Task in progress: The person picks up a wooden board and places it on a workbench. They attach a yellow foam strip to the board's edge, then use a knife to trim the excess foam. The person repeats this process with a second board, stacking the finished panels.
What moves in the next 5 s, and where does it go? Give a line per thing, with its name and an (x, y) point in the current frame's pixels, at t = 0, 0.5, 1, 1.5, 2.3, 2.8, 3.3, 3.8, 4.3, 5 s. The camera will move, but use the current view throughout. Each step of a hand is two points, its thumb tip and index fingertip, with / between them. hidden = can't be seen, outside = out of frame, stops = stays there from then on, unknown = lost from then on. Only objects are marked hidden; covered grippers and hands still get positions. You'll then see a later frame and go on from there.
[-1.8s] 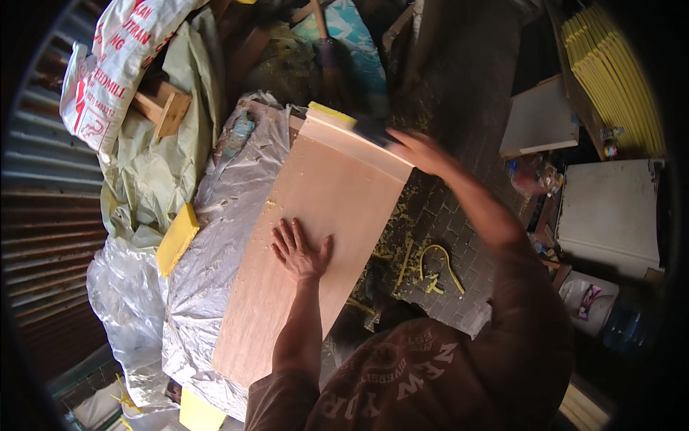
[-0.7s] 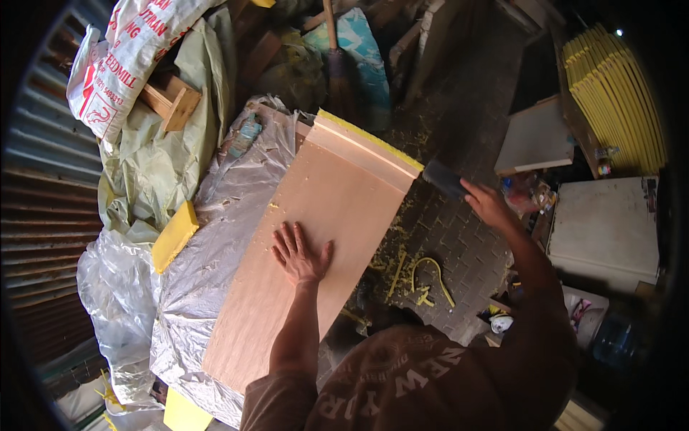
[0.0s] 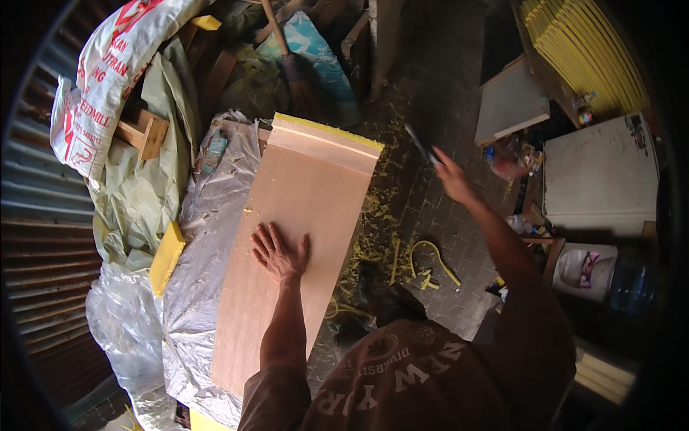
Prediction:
wide knife with wooden handle: (422, 148) (403, 156) (382, 183) (381, 199) (361, 270) (337, 324) (336, 333) (321, 371) (298, 416) (296, 404)
left hand: (306, 240)/(271, 224) (320, 252)/(291, 227) unknown
right hand: (433, 164)/(431, 147) (391, 176)/(391, 168) (374, 201)/(371, 191) (367, 218)/(364, 208) (359, 277)/(349, 275) (336, 324)/(328, 318) (334, 335)/(327, 324) (325, 366)/(319, 365) (303, 404)/(299, 398) (291, 403)/(289, 393)

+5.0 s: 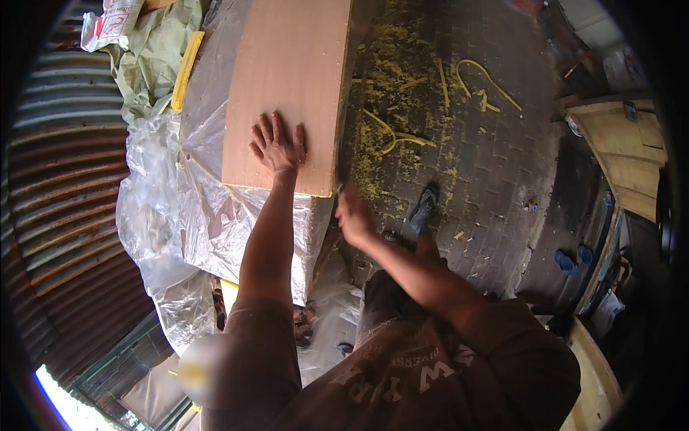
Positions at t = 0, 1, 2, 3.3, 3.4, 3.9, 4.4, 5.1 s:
wide knife with wooden handle: (341, 178) (373, 154) (428, 3) outside stops
yellow foam block: (187, 70) (187, 70) (187, 70) (183, 90) (185, 83) outside (337, 239) (283, 125)
left hand: (297, 130)/(271, 116) (299, 150)/(273, 135) (305, 161)/(277, 146) (336, 86)/(313, 123) (334, 78)/(310, 114) (343, 108)/(311, 120) (326, 231)/(328, 220) (319, 232)/(317, 216)
right hand: (342, 213)/(338, 203) (396, 160)/(385, 156) (434, 16)/(432, 18) (200, 68)/(187, 69) (198, 62)/(192, 63) outside (346, 171)/(325, 185) (289, 74)/(287, 74)

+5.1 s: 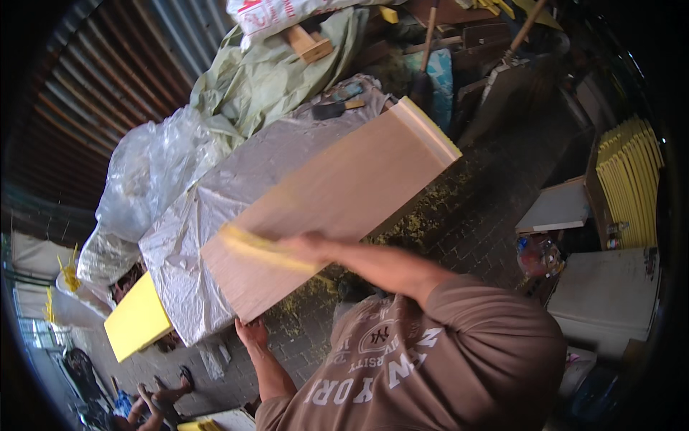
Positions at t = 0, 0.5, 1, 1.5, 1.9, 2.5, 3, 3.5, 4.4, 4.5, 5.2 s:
foam-backed plywood panel: (328, 205) (328, 205) (328, 205) (330, 221) (391, 185) (503, 136) (540, 119) (581, 82) (594, 57) (598, 58) (628, 100)
yellow foam block: (269, 250) (546, 127) (261, 133) (323, 128) (323, 128) (323, 128) hidden hidden hidden hidden hidden
left hand: (234, 320)/(240, 309) (229, 321)/(232, 320) (231, 322)/(235, 320) (249, 330)/(251, 323) (271, 247)/(272, 238) (465, 156)/(470, 152) (556, 126)/(552, 116) (559, 75)/(556, 73) (581, 50)/(579, 50) (583, 48)/(581, 49) (619, 72)/(621, 77)
right hand: (301, 230)/(304, 220) (544, 141)/(547, 143) (292, 137)/(282, 122) (319, 184)/(315, 164) (427, 167)/(443, 141) (566, 148)/(578, 153) (565, 103)/(573, 105) (566, 71)/(568, 62) (590, 114)/(589, 118) (594, 111)/(593, 116) (620, 111)/(621, 116)

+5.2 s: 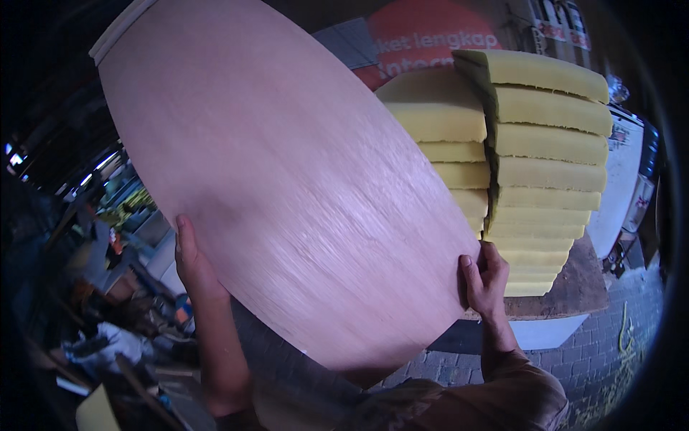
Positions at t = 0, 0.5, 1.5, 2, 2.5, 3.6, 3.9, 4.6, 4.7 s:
foam-backed plywood panel: (296, 183) (361, 124) (426, 86) (454, 77) (433, 99) (419, 109) stops
left hand: (178, 215)/(193, 206) (297, 73)/(311, 76) (401, 72)/(413, 78) (406, 72)/(414, 80) (407, 82)/(402, 80) (378, 112)/(390, 109) (347, 257)/(365, 247) (444, 354)/(442, 351) (445, 356)/(441, 353)
right hand: (464, 256)/(471, 248) (521, 158)/(524, 164) (519, 83)/(533, 92) (568, 96)/(573, 99) (499, 69)/(512, 76) (523, 197)/(532, 202) (413, 420)/(409, 425) (489, 428)/outside (496, 428)/outside

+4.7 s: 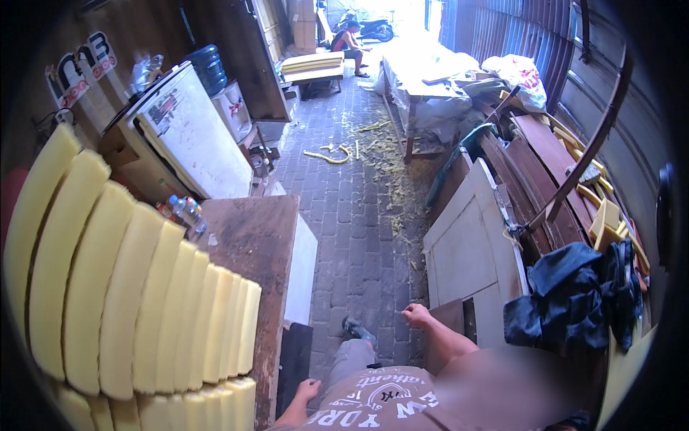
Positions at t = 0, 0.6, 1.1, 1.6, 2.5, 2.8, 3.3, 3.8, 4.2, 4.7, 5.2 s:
left hand: (320, 382)/(316, 384) (337, 233)/(335, 237) (316, 197)/(312, 204) (324, 192)/(322, 201) (323, 112)/(321, 117) (322, 106)/(320, 111) (317, 84)/(316, 87) (327, 78)/(326, 80) (344, 66)/(342, 68) (368, 56)/(367, 60) (382, 55)/(383, 59)
right hand: (400, 315)/(404, 314) (430, 280)/(430, 285) (417, 219)/(421, 225) (377, 123)/(379, 126) (386, 109)/(387, 112) (369, 86)/(370, 88) (368, 83)/(368, 86) (371, 62)/(371, 64) (389, 60)/(389, 64) (393, 65)/(395, 70) (389, 64)/(386, 69)

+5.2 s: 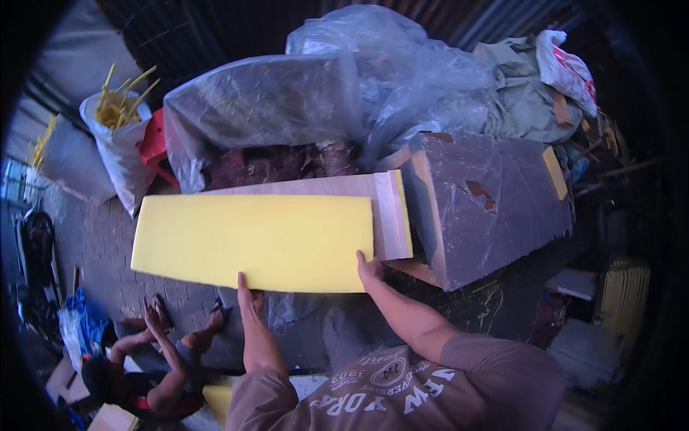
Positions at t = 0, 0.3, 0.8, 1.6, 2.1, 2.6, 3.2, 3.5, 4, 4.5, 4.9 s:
foam-backed plywood panel: (256, 242) (253, 229) (372, 134) (556, 264) (549, 223) (543, 211) (538, 215) (534, 198) (521, 199) (531, 202) (531, 202)
left hand: (234, 275)/(243, 270) (222, 272)/(232, 263) (352, 289)/(302, 251) (520, 299)/(511, 273) (497, 218)/(481, 221) (505, 223)/(498, 225) (491, 231)/(488, 240) (488, 213)/(484, 222) (489, 221)/(479, 215) (531, 217)/(523, 202) (531, 218)/(522, 203)
right hand: (354, 252)/(369, 260) (364, 248)/(374, 256) (447, 273)/(454, 254) (557, 283)/(555, 279) (564, 248)/(559, 238) (551, 243)/(546, 236) (549, 243)/(546, 239) (544, 229)/(540, 228) (553, 210)/(550, 213) (553, 149)/(550, 146) (550, 152)/(547, 148)

